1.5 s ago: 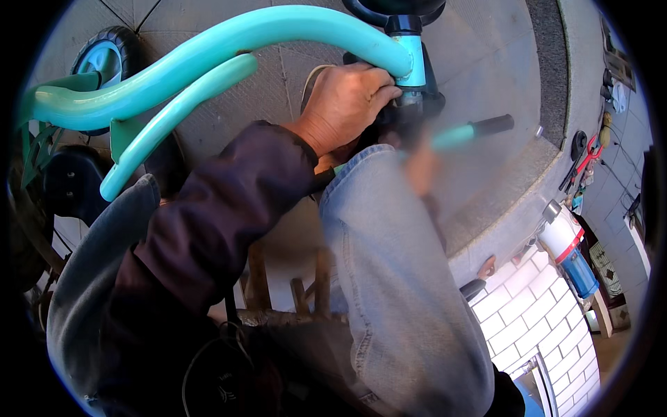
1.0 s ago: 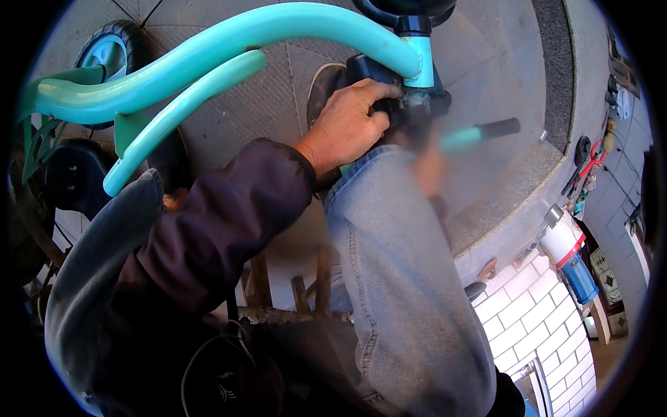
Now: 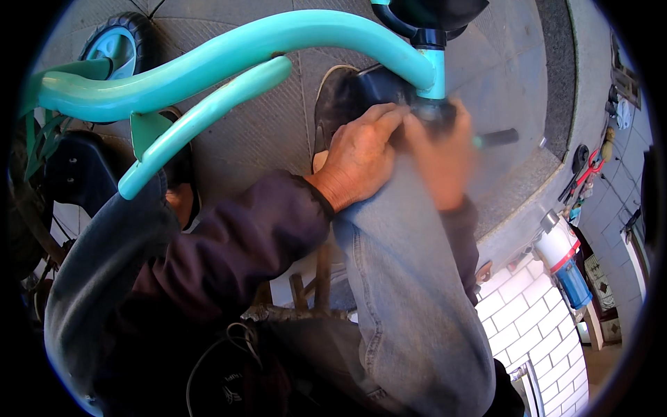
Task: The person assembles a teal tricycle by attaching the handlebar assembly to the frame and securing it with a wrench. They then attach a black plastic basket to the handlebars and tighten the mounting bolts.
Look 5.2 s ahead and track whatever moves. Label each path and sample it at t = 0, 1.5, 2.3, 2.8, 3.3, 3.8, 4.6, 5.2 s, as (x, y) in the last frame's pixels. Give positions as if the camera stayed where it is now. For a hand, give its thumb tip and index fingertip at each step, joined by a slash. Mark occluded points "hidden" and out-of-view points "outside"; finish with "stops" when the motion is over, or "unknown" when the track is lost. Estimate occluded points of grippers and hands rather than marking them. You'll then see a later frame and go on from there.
teal tricycle: (302, 29) (313, 25) (292, 27) (257, 33) (260, 34) (249, 34) (262, 3) hidden
black plastic basket: (384, 88) (374, 79) (379, 81) (376, 77) (378, 78) (389, 85) (396, 79) (461, 33)
left hand: (383, 140)/(401, 109) (423, 129)/(421, 109) (377, 127)/(381, 106) (396, 135)/(396, 100) (392, 138)/(402, 104) (379, 118)/(397, 74) (382, 101)/(391, 39) outside
right hand: (404, 118)/(448, 100) (438, 117)/(443, 95) (443, 121)/(451, 97) (428, 126)/(443, 98) (418, 129)/(450, 104) (430, 114)/(450, 99) (452, 126)/(431, 125) unknown

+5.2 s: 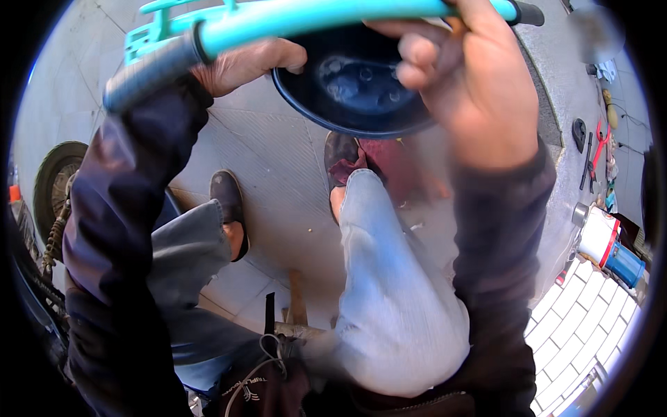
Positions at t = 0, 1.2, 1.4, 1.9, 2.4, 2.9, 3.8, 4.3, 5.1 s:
teal tricycle: (302, 16) outside outside (325, 0) (373, 61) (356, 55) (335, 40) (275, 77) (259, 120)
black plastic basket: (354, 83) (323, 106) (311, 111) (276, 109) (292, 104) (282, 99) (277, 89) (215, 136) (213, 160)
left hand: (303, 59)/(295, 58) (286, 70)/(286, 49) (277, 67)/(282, 44) (258, 61)/(264, 38) (204, 43)/(210, 12) (282, 3)/outside outside (166, 56)/(139, 22) (166, 156)/(160, 68)
right hand: outside (335, 157)/(387, 71) (313, 190)/(369, 79) (288, 203)/(349, 84) (283, 196)/(351, 79) (282, 171)/(330, 66) (310, 139)/(322, 74) (243, 175)/(229, 121) (275, 193)/(265, 180)

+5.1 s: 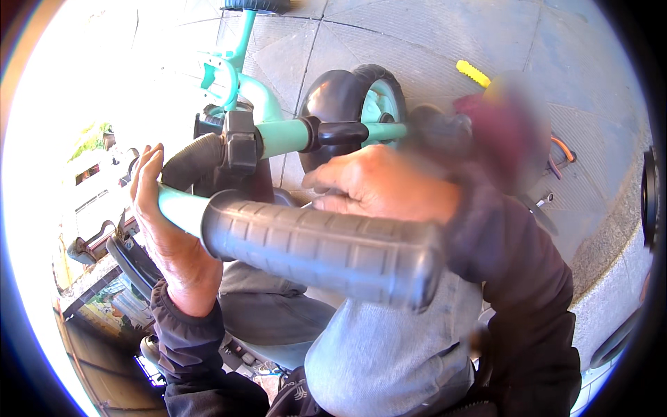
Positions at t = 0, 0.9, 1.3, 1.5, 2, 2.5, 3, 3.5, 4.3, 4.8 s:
teal tricycle: (281, 136) (259, 86) (314, 135) (261, 114) (265, 152) (265, 160) (265, 156) (261, 158) (262, 149) (254, 143)
black plastic basket: (250, 186) (205, 146) (217, 190) (221, 197) (230, 213) (245, 210) (253, 212) (253, 211) (236, 207) (232, 196)
left hand: (214, 192)/(158, 152) (168, 126)/(148, 92) (190, 165)/(160, 111) (157, 167)/(175, 87) (246, 190)/(241, 138) (245, 191)/(241, 147) (254, 163)/(238, 130) (245, 182)/(257, 110) (115, 173)/(100, 138) (222, 200)/(189, 187)
right hand: (320, 201)/(314, 187) (304, 79)/(308, 66) (253, 130)/(247, 86) (243, 146)/(238, 99) (284, 159)/(264, 122) (281, 166)/(266, 124) (286, 162)/(271, 128) (285, 163)/(269, 126) (287, 150)/(273, 122) (277, 136)/(269, 116)

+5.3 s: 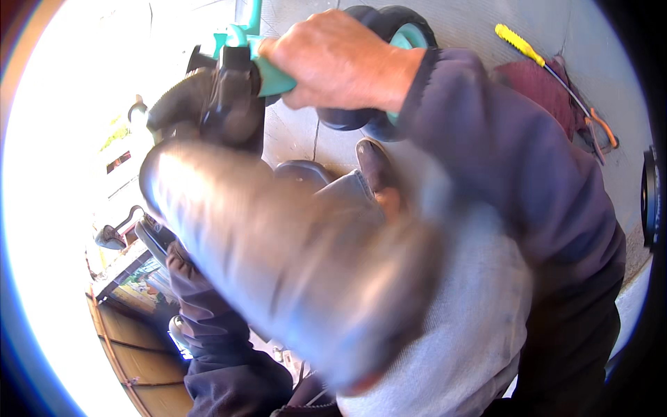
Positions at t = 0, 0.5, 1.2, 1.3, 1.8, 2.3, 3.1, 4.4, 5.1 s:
teal tricycle: (271, 77) (209, 12) (76, 28) hidden (153, 377) (191, 368) (194, 358) (189, 379) (205, 381)
black plastic basket: (231, 127) (149, 112) (41, 129) (30, 148) (118, 310) (150, 339) (153, 299) (72, 313) hidden
left hand: (177, 138)/(177, 127) (104, 92)/(110, 90) unknown
right hand: (288, 81)/(287, 58) (233, 36)/(239, 1) (101, 12)/outside (63, 46)/outside (165, 347)/(209, 320) (202, 331)/(237, 306) (137, 321)/(59, 277) unknown

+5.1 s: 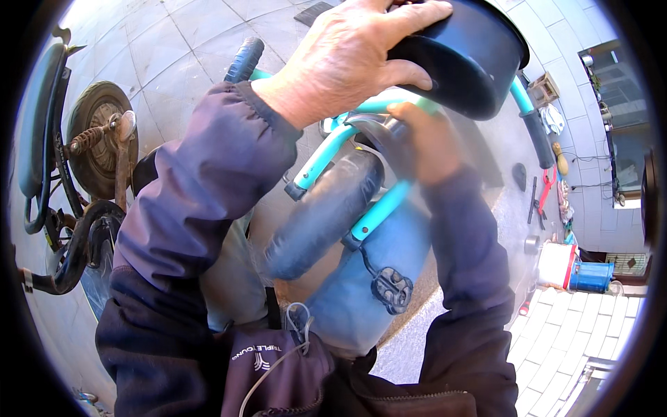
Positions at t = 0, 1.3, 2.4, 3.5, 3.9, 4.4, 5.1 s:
teal tricycle: (380, 125) (364, 180) (396, 193) (381, 214) (390, 214) stops
black plastic basket: (459, 57) (398, 96) (526, 166) (490, 201) (497, 223) (476, 228) (466, 231)
left hand: (419, 80)/(448, 12) (396, 133)/(405, 124) (407, 148)/(412, 138) (398, 179)/(398, 173) (397, 177)/(396, 172) (386, 176)/(389, 166) (385, 173)/(392, 162)
right hand: (393, 111)/(392, 92) (434, 49)/(448, 76) (559, 200)/(547, 173) (508, 138)/(508, 136) (540, 192)/(525, 192) (521, 226)/(506, 218) (471, 195)/(484, 180)

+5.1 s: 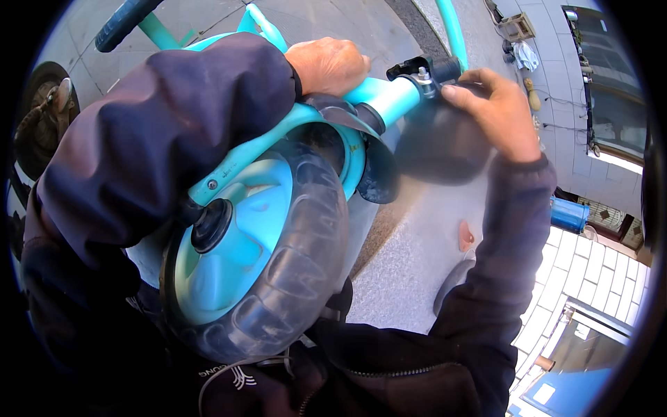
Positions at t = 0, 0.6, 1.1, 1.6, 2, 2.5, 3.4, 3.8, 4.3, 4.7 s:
teal tricycle: (354, 117) (355, 117) (353, 118) (351, 112) (353, 119) (285, 49) (180, 33) (164, 30) (211, 28) (314, 41)
black plastic basket: (443, 136) (445, 134) (441, 133) (441, 125) (443, 136) (399, 59) outside outside outside (412, 54)
silver wrench: hidden hidden hidden hidden hidden (362, 166) (312, 169) (310, 172) (316, 184) (396, 168)
left hand: (340, 74)/(348, 64) (429, 54)/(395, 74) (433, 51)/(399, 84) (388, 49)/(357, 70) (360, 79)/(327, 95) (285, 38)/(281, 13) (158, 111)/(155, 80) (141, 107)/(138, 72) (200, 56)/(200, 24) (306, 27)/outside
right hand: (448, 92)/(461, 82) (482, 88)/(466, 100) (487, 94)/(469, 102) (501, 110)/(481, 115) (481, 152)/(460, 153) (465, 49)/(443, 54) (303, 174)/(306, 178) (306, 172)/(308, 179) (324, 183)/(318, 188) (409, 194)/(404, 185)

